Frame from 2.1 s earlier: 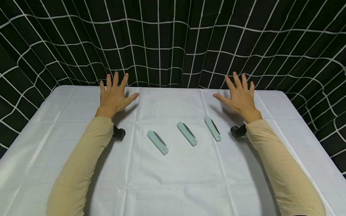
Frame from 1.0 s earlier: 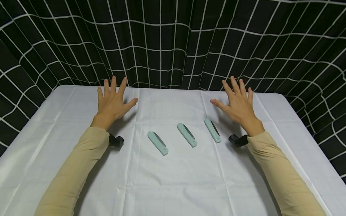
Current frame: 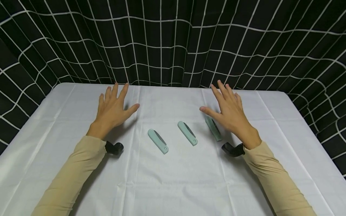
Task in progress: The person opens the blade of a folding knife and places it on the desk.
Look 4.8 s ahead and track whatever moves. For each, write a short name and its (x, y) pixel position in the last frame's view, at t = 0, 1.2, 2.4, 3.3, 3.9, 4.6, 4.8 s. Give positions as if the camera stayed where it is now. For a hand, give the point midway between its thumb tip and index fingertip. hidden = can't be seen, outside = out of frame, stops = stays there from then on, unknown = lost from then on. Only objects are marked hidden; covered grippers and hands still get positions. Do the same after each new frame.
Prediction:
mint green folding knife: (158, 141) (158, 141) (158, 141) (158, 140) (158, 138) (165, 138) (165, 138)
left hand: (144, 95) (152, 110) (161, 128) (159, 131) (160, 131) (167, 130) (167, 131)
right hand: (211, 98) (178, 119) (168, 142) (170, 141) (171, 137) (172, 133) (172, 133)

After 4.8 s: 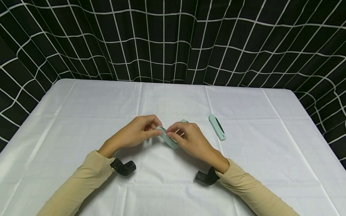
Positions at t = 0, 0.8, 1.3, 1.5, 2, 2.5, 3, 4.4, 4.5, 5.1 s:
mint green folding knife: (168, 137) (169, 136) (168, 138) (169, 138) (169, 140) (166, 134) (165, 135) (162, 124) (162, 124) (162, 128)
left hand: (170, 130) (169, 128) (172, 130) (173, 133) (173, 134) (168, 130) (168, 129) (163, 121) (163, 121) (166, 126)
right hand: (175, 132) (180, 126) (177, 128) (176, 129) (178, 130) (185, 123) (183, 125) (191, 116) (189, 116) (189, 121)

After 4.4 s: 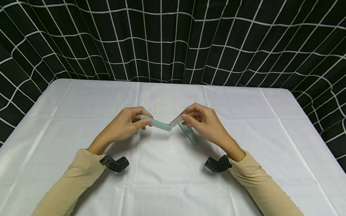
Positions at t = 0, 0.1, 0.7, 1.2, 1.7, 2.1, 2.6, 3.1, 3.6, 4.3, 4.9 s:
mint green folding knife: (160, 124) (159, 124) (159, 128) (161, 121) (161, 112) (161, 109) (159, 109) (158, 111) (154, 108) (148, 108) (145, 113)
left hand: (161, 121) (161, 120) (163, 126) (164, 119) (163, 111) (162, 109) (161, 108) (161, 112) (155, 110) (151, 111) (150, 115)
right hand: (188, 116) (187, 116) (187, 121) (192, 114) (198, 106) (200, 105) (196, 106) (194, 106) (188, 101) (181, 95) (175, 98)

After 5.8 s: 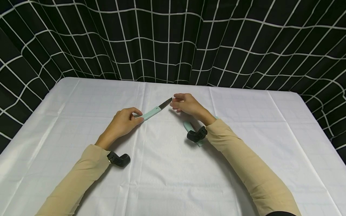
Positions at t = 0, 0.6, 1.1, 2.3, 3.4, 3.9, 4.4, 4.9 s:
mint green folding knife: (190, 128) (190, 128) (190, 128) (190, 128) (190, 128) (191, 135) stops
left hand: (153, 116) (157, 114) (166, 112) (183, 115) (191, 121) (190, 125) (189, 128) (191, 129)
right hand: (180, 100) (185, 102) (191, 105) (207, 121) (203, 133) stops

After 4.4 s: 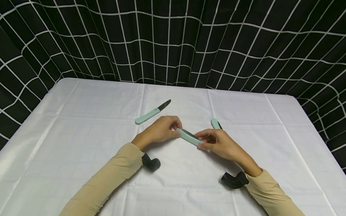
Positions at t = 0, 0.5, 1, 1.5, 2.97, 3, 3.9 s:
mint green folding knife: (189, 137) (190, 137) (195, 140) (196, 139) (194, 142) (194, 142) (192, 143)
left hand: (188, 129) (190, 131) (194, 132) (194, 133) (193, 134) stops

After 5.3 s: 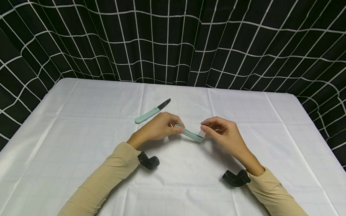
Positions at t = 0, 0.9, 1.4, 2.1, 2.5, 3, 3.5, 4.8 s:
mint green folding knife: (190, 134) (191, 133) (191, 128) (187, 128) (187, 130) (187, 133) (188, 130) (193, 115)
left hand: (190, 129) (189, 129) (188, 125) (186, 124) (188, 128) (188, 129) (188, 129) (192, 115)
right hand: (208, 125) (211, 123) (217, 116) (214, 123) (213, 124) (211, 125) (213, 124) (225, 113)

